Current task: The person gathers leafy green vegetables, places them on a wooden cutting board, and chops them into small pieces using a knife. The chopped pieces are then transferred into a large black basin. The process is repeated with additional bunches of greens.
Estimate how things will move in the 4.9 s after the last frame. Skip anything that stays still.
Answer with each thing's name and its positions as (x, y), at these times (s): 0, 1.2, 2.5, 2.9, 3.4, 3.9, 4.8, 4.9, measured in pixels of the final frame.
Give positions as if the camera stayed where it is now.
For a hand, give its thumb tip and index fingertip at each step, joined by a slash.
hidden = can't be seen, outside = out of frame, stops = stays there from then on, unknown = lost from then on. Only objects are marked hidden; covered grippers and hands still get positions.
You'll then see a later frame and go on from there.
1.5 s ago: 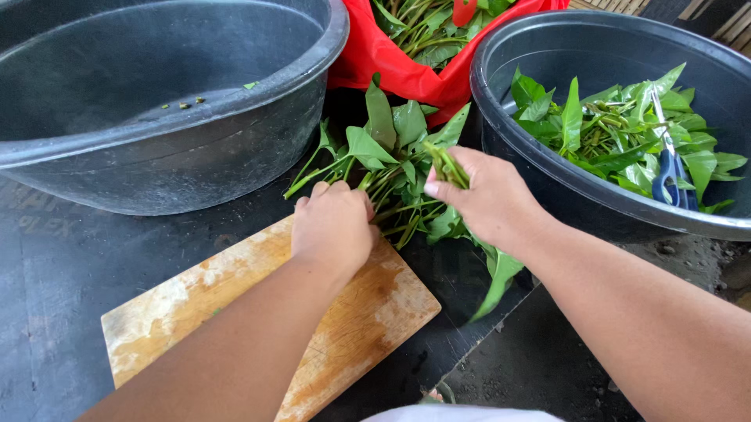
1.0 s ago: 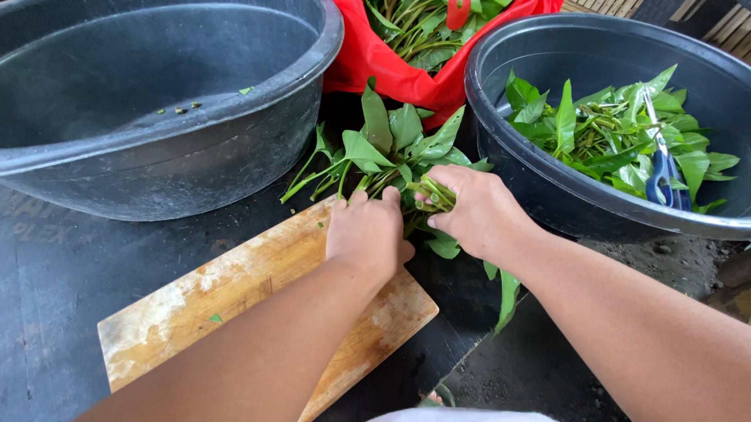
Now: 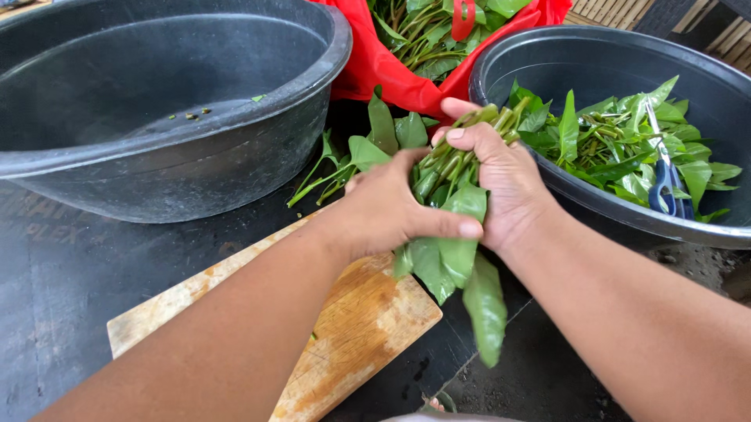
bunch of leafy greens: (452, 199) (241, 349) (201, 326) (201, 326) (204, 317) stops
blue-handled knife: hidden (494, 245) (494, 245) (494, 245) (492, 234) (483, 264) (322, 398) (316, 397)
left hand: (467, 239)/(417, 154) (295, 356)/(274, 259) (302, 340)/(289, 303) (301, 339)/(290, 300) (303, 312)/(287, 288) (310, 308)/(292, 284) stops
right hand: (454, 135)/(448, 108) (312, 326)/(299, 291) (339, 305)/(344, 303) (315, 314)/(318, 309) (485, 273)/(499, 229) (482, 277)/(498, 255) (341, 402)/(369, 392) (340, 403)/(366, 398)

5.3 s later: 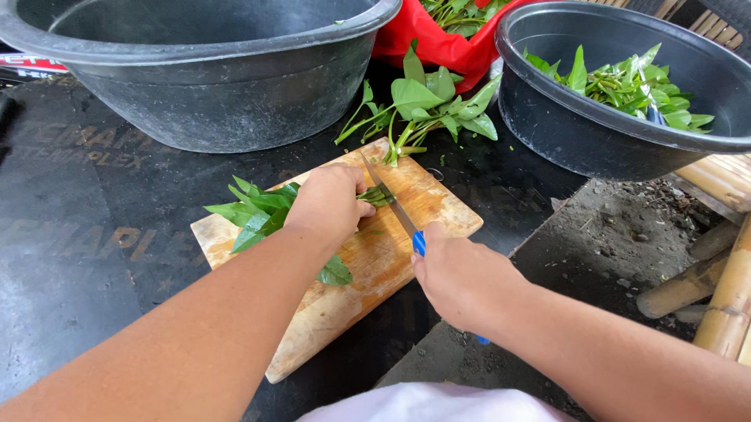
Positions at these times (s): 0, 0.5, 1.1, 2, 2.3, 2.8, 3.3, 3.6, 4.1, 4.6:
blue-handled knife: (417, 238) (414, 234) (409, 228) (414, 233) (408, 231) (412, 242) (411, 245) (411, 237) (393, 230) (396, 233)
right hand: (418, 256)/(441, 255) (411, 248)/(434, 246) (409, 244)/(430, 245) (409, 248)/(431, 247) (406, 246)/(430, 247) (408, 257)/(429, 254) (409, 262)/(432, 261) (412, 255)/(433, 256) (394, 245)/(416, 246) (393, 249)/(417, 249)

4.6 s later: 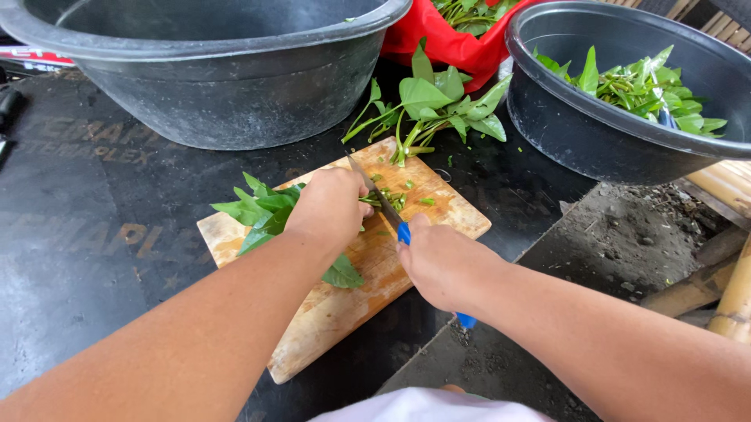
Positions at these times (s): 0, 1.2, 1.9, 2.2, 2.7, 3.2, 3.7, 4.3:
bunch of leafy greens: (284, 215) (279, 215) (273, 213) (271, 214) (272, 213) (270, 210) (268, 213) (264, 211)
blue-handled knife: (404, 230) (405, 237) (415, 241) (413, 236) (397, 240) (399, 237) (402, 234) (381, 231)
left hand: (368, 210)/(364, 193) (361, 211)/(356, 203) (357, 220)/(353, 204) (356, 211)/(348, 207) (352, 212)/(348, 204) (351, 220)/(350, 206) (349, 211)/(343, 197) (348, 223)/(332, 212)
right hand: (400, 245)/(424, 245) (401, 251)/(426, 250) (415, 257)/(439, 255) (413, 257)/(437, 258) (399, 257)/(422, 258) (399, 254)/(421, 249) (404, 252)/(429, 253) (381, 247)/(405, 247)

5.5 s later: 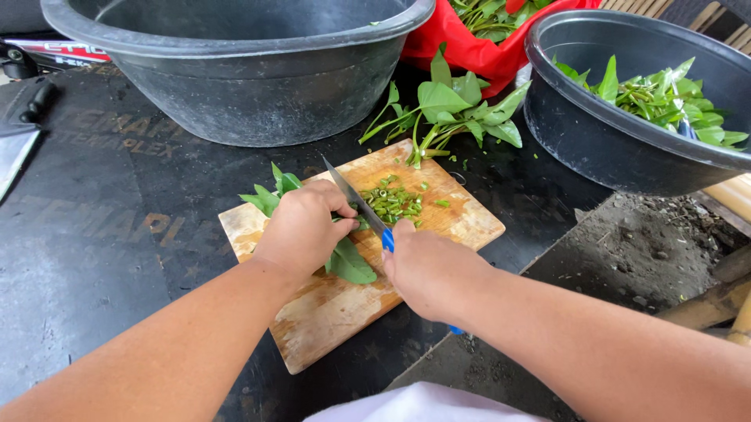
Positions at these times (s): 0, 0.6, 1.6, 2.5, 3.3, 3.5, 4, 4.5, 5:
bunch of leafy greens: (305, 223) (334, 221) (338, 224) (334, 215) (356, 203) (358, 203) (358, 203) (361, 204) (365, 202)
blue-handled knife: (387, 238) (421, 243) (387, 240) (422, 251) (406, 245) (400, 245) (390, 238) (398, 243) (378, 233)
left hand: (350, 223)/(349, 215) (352, 241)/(348, 215) (342, 228)/(345, 217) (331, 234)/(342, 198) (347, 212)/(336, 194) (347, 214)/(334, 201) (336, 219)/(334, 207) (336, 208)/(325, 200) (337, 210)/(337, 204)
right hand: (386, 253)/(410, 253) (419, 259)/(439, 257) (387, 264)/(408, 257) (421, 265)/(444, 266) (405, 263)/(429, 263) (398, 263)/(423, 262) (391, 257)/(412, 252) (397, 260)/(421, 257) (378, 249)/(400, 246)

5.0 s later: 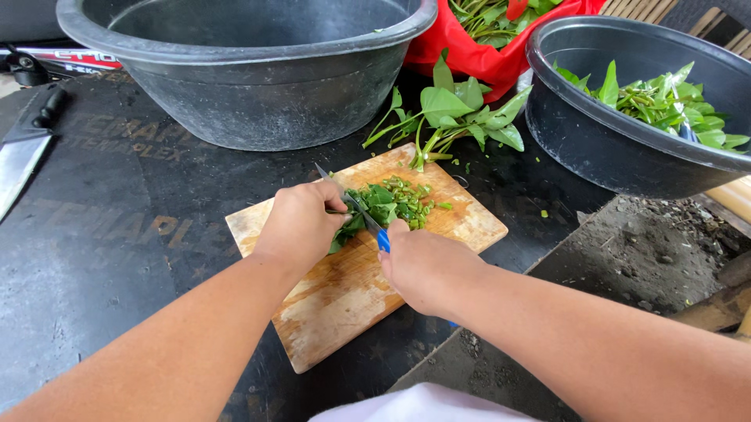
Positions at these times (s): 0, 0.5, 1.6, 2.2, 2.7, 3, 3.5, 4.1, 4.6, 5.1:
blue-handled knife: (383, 238) (410, 249) (404, 260) (379, 248) (402, 255) (389, 261) (401, 272) (380, 263) (396, 273) (379, 271)
left hand: (342, 215)/(342, 209) (353, 230)/(332, 218) (339, 230)/(328, 229) (334, 231)/(328, 226) (328, 222)/(318, 232) (327, 230)/(321, 232) (329, 232)/(323, 231) (330, 239)/(317, 239) (315, 234)/(304, 221) (301, 226)/(299, 238)
right hand: (383, 254)/(405, 251) (410, 269)/(431, 264) (405, 278)/(429, 273) (382, 265)/(403, 263) (406, 274)/(428, 270) (388, 278)/(410, 275) (400, 289)/(420, 278) (382, 281)/(403, 277) (399, 292)/(420, 283) (383, 289)/(406, 282)

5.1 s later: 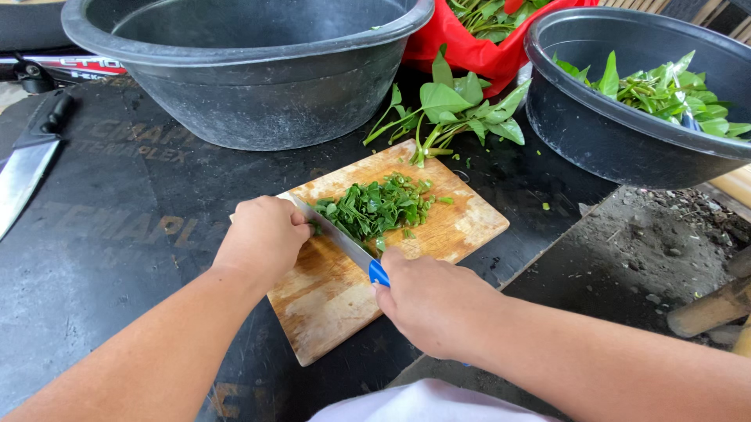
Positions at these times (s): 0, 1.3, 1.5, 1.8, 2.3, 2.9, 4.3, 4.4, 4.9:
bunch of leafy greens: (373, 209) (388, 200) (396, 197) (393, 198) (393, 200) (368, 196) (373, 234) stops
blue-handled knife: (377, 271) (499, 207) (485, 207) (497, 192) (481, 201) (444, 217) (424, 23) (447, 39) (568, 172)
left hand: (300, 228)/(299, 239) (414, 243)/(357, 170) (435, 237)/(374, 158) (433, 229)/(375, 157) (441, 226)/(378, 157) (389, 203)/(370, 164) (361, 45)/(405, 2) (360, 54)/(399, 9) (444, 156)/(402, 112)
right hand: (381, 289)/(404, 281) (495, 226)/(488, 200) (486, 224)/(477, 198) (499, 208)/(486, 183) (483, 217)/(469, 187) (440, 233)/(428, 200) (441, 12)/(420, 30) (470, 30)/(437, 37) (567, 201)/(560, 164)

